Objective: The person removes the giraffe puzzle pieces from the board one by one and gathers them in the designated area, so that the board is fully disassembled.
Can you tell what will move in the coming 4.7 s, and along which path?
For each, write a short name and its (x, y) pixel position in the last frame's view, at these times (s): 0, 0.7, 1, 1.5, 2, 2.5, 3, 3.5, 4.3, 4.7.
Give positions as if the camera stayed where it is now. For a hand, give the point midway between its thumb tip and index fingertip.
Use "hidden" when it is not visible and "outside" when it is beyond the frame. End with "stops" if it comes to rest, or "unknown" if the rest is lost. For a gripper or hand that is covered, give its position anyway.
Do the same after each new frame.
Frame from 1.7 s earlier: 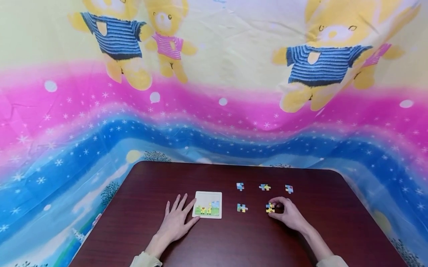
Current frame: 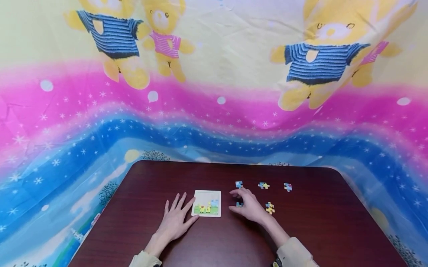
light blue puzzle piece: (215, 202) (214, 203) (215, 204) (215, 204) (215, 204) (215, 203) (213, 203) (214, 203) (235, 200) (257, 202)
right hand: (231, 201) (214, 207) (213, 206) (216, 208) (215, 206) (216, 206) (215, 206) (216, 206) (238, 202) (262, 204)

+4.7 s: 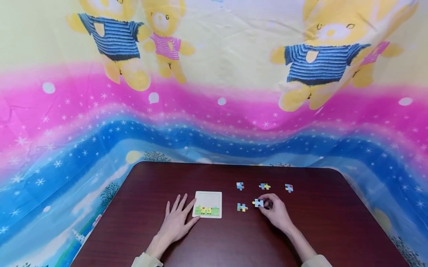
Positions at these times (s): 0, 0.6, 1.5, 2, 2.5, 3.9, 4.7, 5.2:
light blue puzzle piece: (258, 202) (290, 210) (295, 212) stops
right hand: (262, 204) (294, 212) (296, 211) (261, 208) (219, 212) (202, 212) stops

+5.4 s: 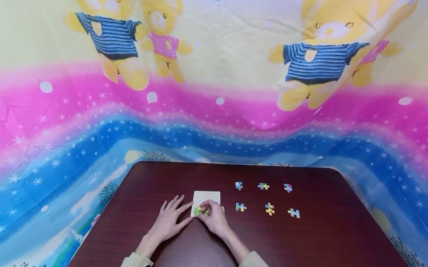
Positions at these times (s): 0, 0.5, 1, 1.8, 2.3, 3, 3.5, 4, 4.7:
green and yellow corner puzzle piece: (197, 211) (209, 209) (231, 218) (239, 235) stops
right hand: (200, 212) (214, 211) (234, 221) (244, 238) (228, 216) (205, 212) (206, 211) (207, 214) (205, 215)

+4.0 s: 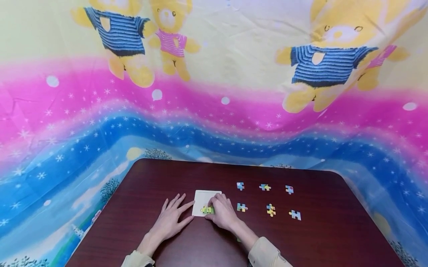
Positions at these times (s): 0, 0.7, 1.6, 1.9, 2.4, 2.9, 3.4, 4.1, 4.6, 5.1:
yellow and green giraffe legs puzzle piece: (207, 210) (203, 210) (203, 212) (207, 213) (239, 221) (269, 239) (276, 245) stops
right hand: (209, 213) (207, 215) (208, 216) (212, 216) (243, 225) (273, 242) (280, 246) (239, 217) (220, 211) (218, 212)

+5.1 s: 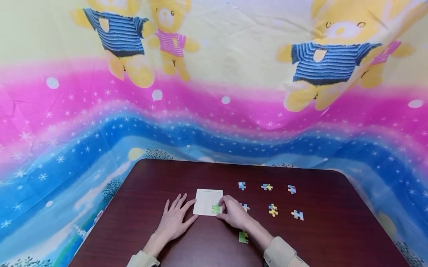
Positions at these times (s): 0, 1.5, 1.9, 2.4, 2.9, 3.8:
green corner puzzle piece: (216, 209) (215, 208) (216, 208) (216, 206) (216, 208) (265, 228)
right hand: (219, 212) (216, 211) (216, 211) (216, 208) (217, 209) (265, 229)

